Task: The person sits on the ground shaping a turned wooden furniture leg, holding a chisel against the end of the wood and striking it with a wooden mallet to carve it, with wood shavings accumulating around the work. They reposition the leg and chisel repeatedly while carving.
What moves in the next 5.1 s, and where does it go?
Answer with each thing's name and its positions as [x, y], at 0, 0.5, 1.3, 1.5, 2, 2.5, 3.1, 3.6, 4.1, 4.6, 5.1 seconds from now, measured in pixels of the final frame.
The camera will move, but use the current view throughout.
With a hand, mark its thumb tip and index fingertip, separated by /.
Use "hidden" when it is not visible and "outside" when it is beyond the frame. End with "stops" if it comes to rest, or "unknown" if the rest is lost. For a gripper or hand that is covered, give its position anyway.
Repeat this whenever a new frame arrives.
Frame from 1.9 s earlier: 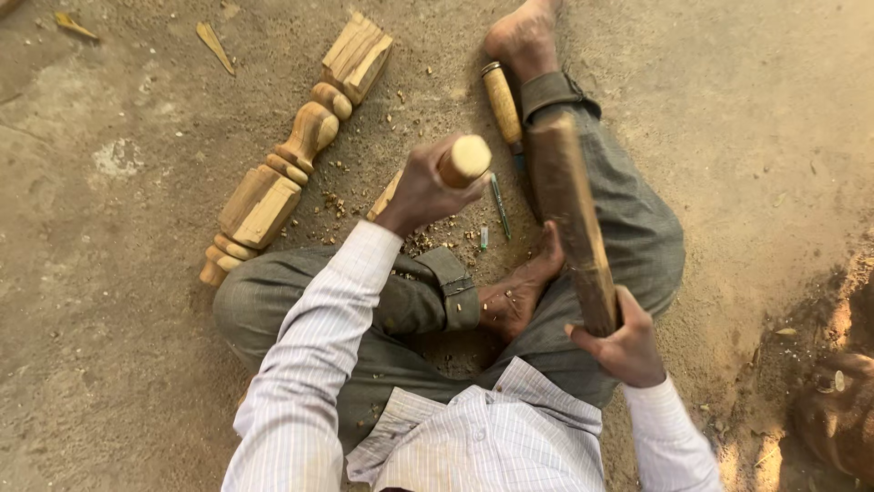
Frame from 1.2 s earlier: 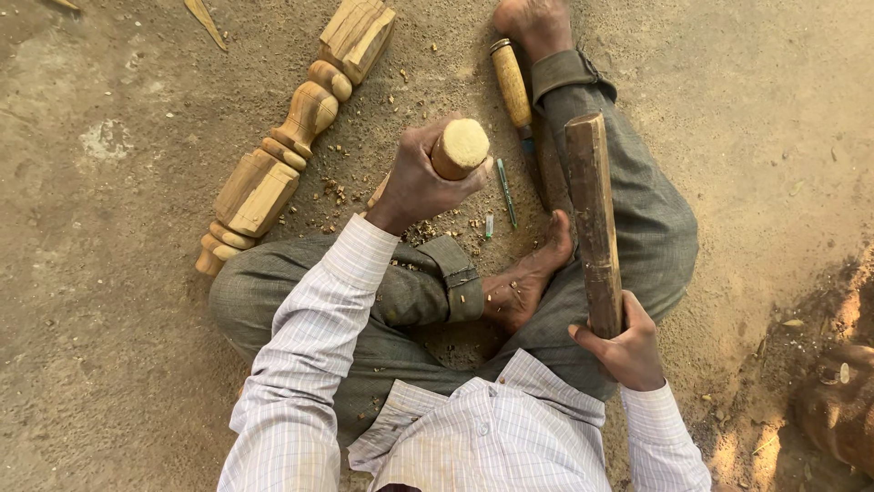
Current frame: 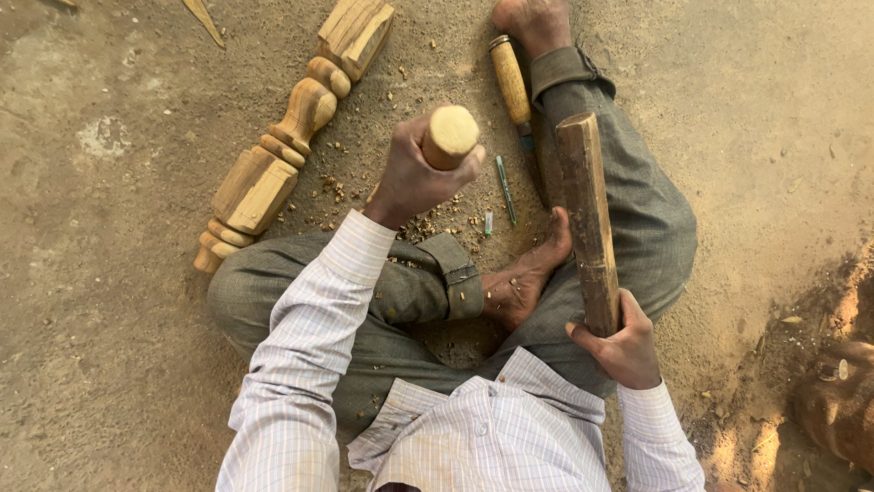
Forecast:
chisel with thick round wooden handle: [448, 138] [464, 168] [468, 175] [469, 179] [462, 188] [455, 191] [463, 169] [474, 168] [477, 180] [471, 184] [470, 183]
dark wooden block mallet: [589, 225] [589, 217] [531, 173] [555, 141] [693, 124] [806, 160] [664, 141] [635, 138] [557, 146] [775, 103] outside
left hand: [485, 156]/[474, 138] [493, 186]/[485, 163] [494, 196]/[490, 159] [495, 204]/[490, 168] [489, 208]/[477, 188] [486, 198]/[477, 179] [499, 180]/[487, 164] [506, 185]/[497, 166] [501, 203]/[498, 175] [493, 207]/[486, 180] [493, 203]/[488, 171]
right hand: [569, 327]/[596, 307] [575, 325]/[600, 299] [626, 273]/[642, 230] [629, 280]/[647, 229] [625, 283]/[648, 236] [673, 290]/[710, 239] [626, 284]/[654, 238] [618, 286]/[645, 238] [639, 288]/[660, 231] [662, 275]/[692, 241] [682, 276]/[706, 236]

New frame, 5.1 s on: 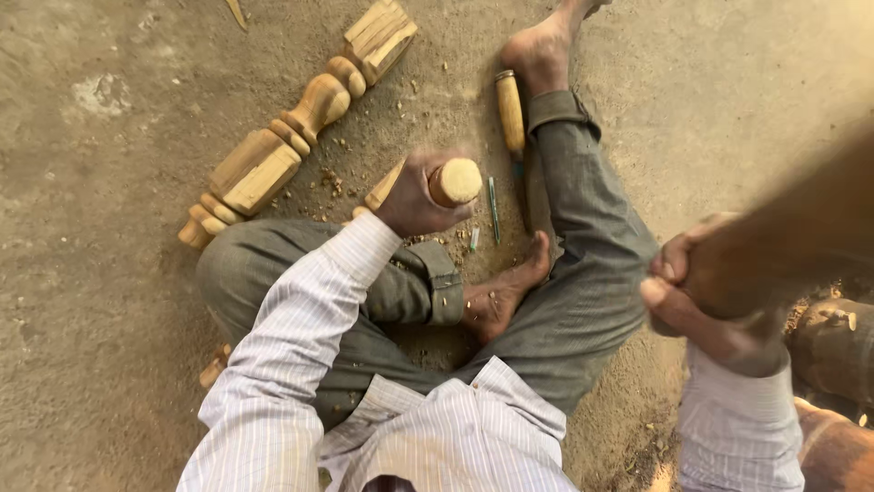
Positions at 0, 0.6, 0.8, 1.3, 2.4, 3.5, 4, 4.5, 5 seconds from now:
chisel with thick round wooden handle: [453, 183] [436, 192] [445, 183] [444, 162] [459, 165] stops
dark wooden block mallet: [792, 225] [490, 191] [516, 177] [568, 173] [668, 127] [598, 146] [779, 181] [702, 139] [567, 148]
left hand: [472, 204]/[470, 175] [480, 206]/[477, 157] [474, 208]/[463, 157] [471, 179]/[468, 152] [479, 183]/[477, 159] [488, 184]/[484, 159] [483, 177]/[474, 162] [478, 185]/[471, 165] [481, 179]/[476, 159]
right hand: [632, 277]/[654, 246] [576, 280]/[599, 233] [571, 284]/[590, 251] [574, 289]/[604, 255] [610, 275]/[636, 234] [577, 269]/[601, 233] [630, 268]/[653, 244] [600, 266]/[621, 220] [584, 273]/[609, 235]

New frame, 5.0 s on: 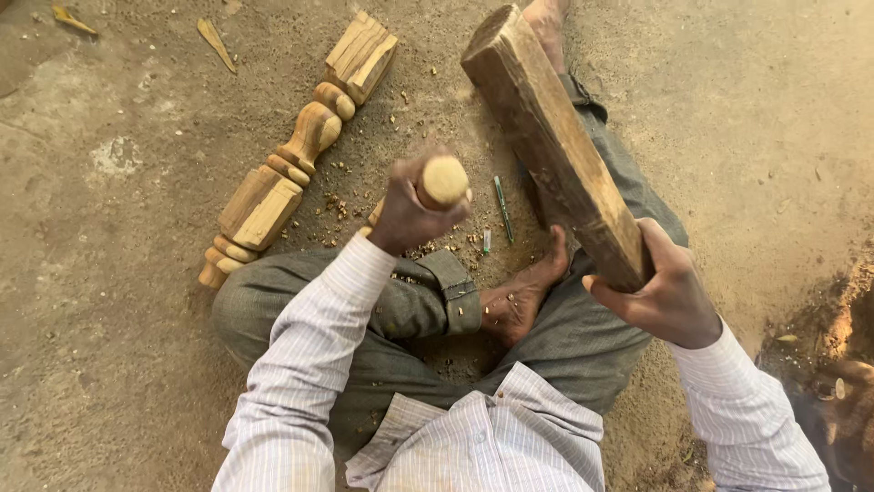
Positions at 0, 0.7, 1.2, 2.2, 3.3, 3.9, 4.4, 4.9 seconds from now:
chisel with thick round wooden handle: [440, 183] [441, 195] [444, 201] [455, 171] [395, 126] [490, 175] [502, 219] [504, 217]
dark wooden block mallet: [557, 150] [524, 153] [560, 148] [545, 182] [530, 262] [491, 290] stops
left hand: [470, 195]/[462, 176] [471, 215]/[460, 191] [471, 221]/[461, 186] [479, 188]/[471, 162] [426, 160]/[405, 105] [502, 215]/[511, 161] [493, 247]/[510, 220] [497, 249]/[508, 221]
right hand: [591, 281]/[614, 238] [599, 287]/[615, 236] [580, 287]/[601, 238] [583, 291]/[607, 244] [524, 352]/[534, 329] [477, 352]/[490, 338] [471, 346]/[483, 333] [473, 345]/[485, 332]

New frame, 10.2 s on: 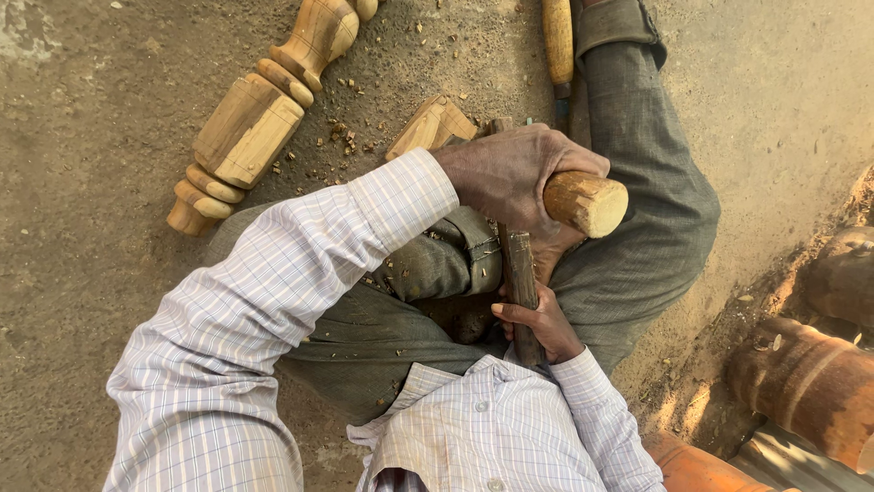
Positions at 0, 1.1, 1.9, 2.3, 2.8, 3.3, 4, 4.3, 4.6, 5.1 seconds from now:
chisel with thick round wooden handle: [580, 202] [588, 187] [543, 180] [517, 176] [505, 153] [509, 160] [499, 145] stops
dark wooden block mallet: [516, 253] [563, 235] [831, 285] [860, 243] [649, 146] [583, 165] [568, 177] outside [641, 146] outside
left hand: [574, 244]/[582, 209] [567, 232]/[596, 196] [519, 219]/[550, 188] [509, 221]/[532, 190] [502, 196]/[515, 168] [515, 199]/[547, 162] [506, 183]/[517, 155] [494, 182]/[496, 157] [501, 183]/[514, 145] [506, 181]/[517, 145]
right hand: [496, 308]/[502, 292] [525, 314]/[532, 288] [654, 311]/[702, 266] [659, 294]/[700, 266] [661, 281]/[694, 237] [636, 280]/[673, 244] [647, 267]/[691, 235] [669, 281]/[711, 261] [674, 291]/[710, 263] [674, 296]/[730, 256]

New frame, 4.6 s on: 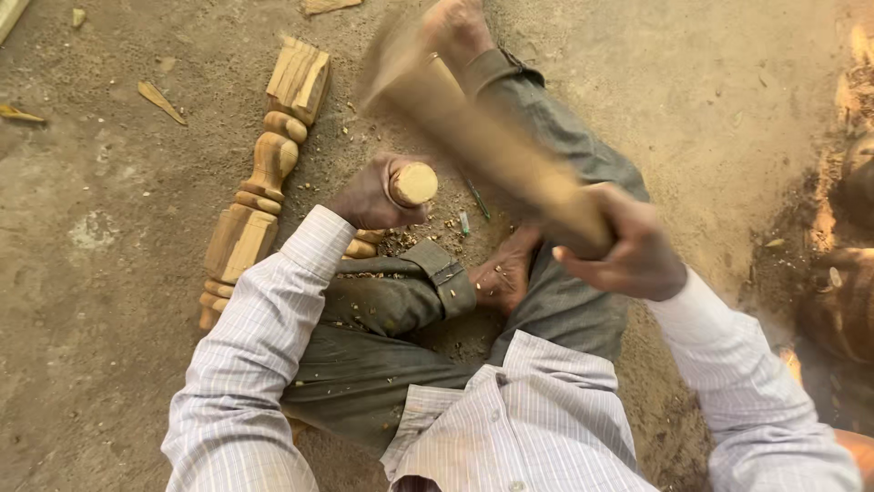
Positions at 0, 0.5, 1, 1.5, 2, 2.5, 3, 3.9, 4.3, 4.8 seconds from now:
chisel with thick round wooden handle: [411, 184] [413, 183] [414, 182] [400, 196] [408, 188] [394, 154] [455, 182] [456, 179] [459, 179] [452, 187]
dark wooden block mallet: [489, 148] [648, 106] [739, 147] [455, 188] [520, 172] [496, 229] [491, 270] stops
left hand: [427, 215]/[426, 183] [429, 212]/[427, 182] [428, 213]/[426, 192] [427, 217]/[437, 183] [418, 213]/[419, 185] [427, 177]/[420, 154] [461, 208]/[464, 177] [464, 207]/[464, 178] [461, 206]/[463, 179] [456, 212]/[455, 183]
right hand: [576, 248]/[582, 214] [564, 251]/[584, 202] [553, 238]/[567, 195] [542, 250]/[548, 211] [544, 275]/[560, 240] [504, 310]/[511, 286] [484, 321]/[490, 303] stops

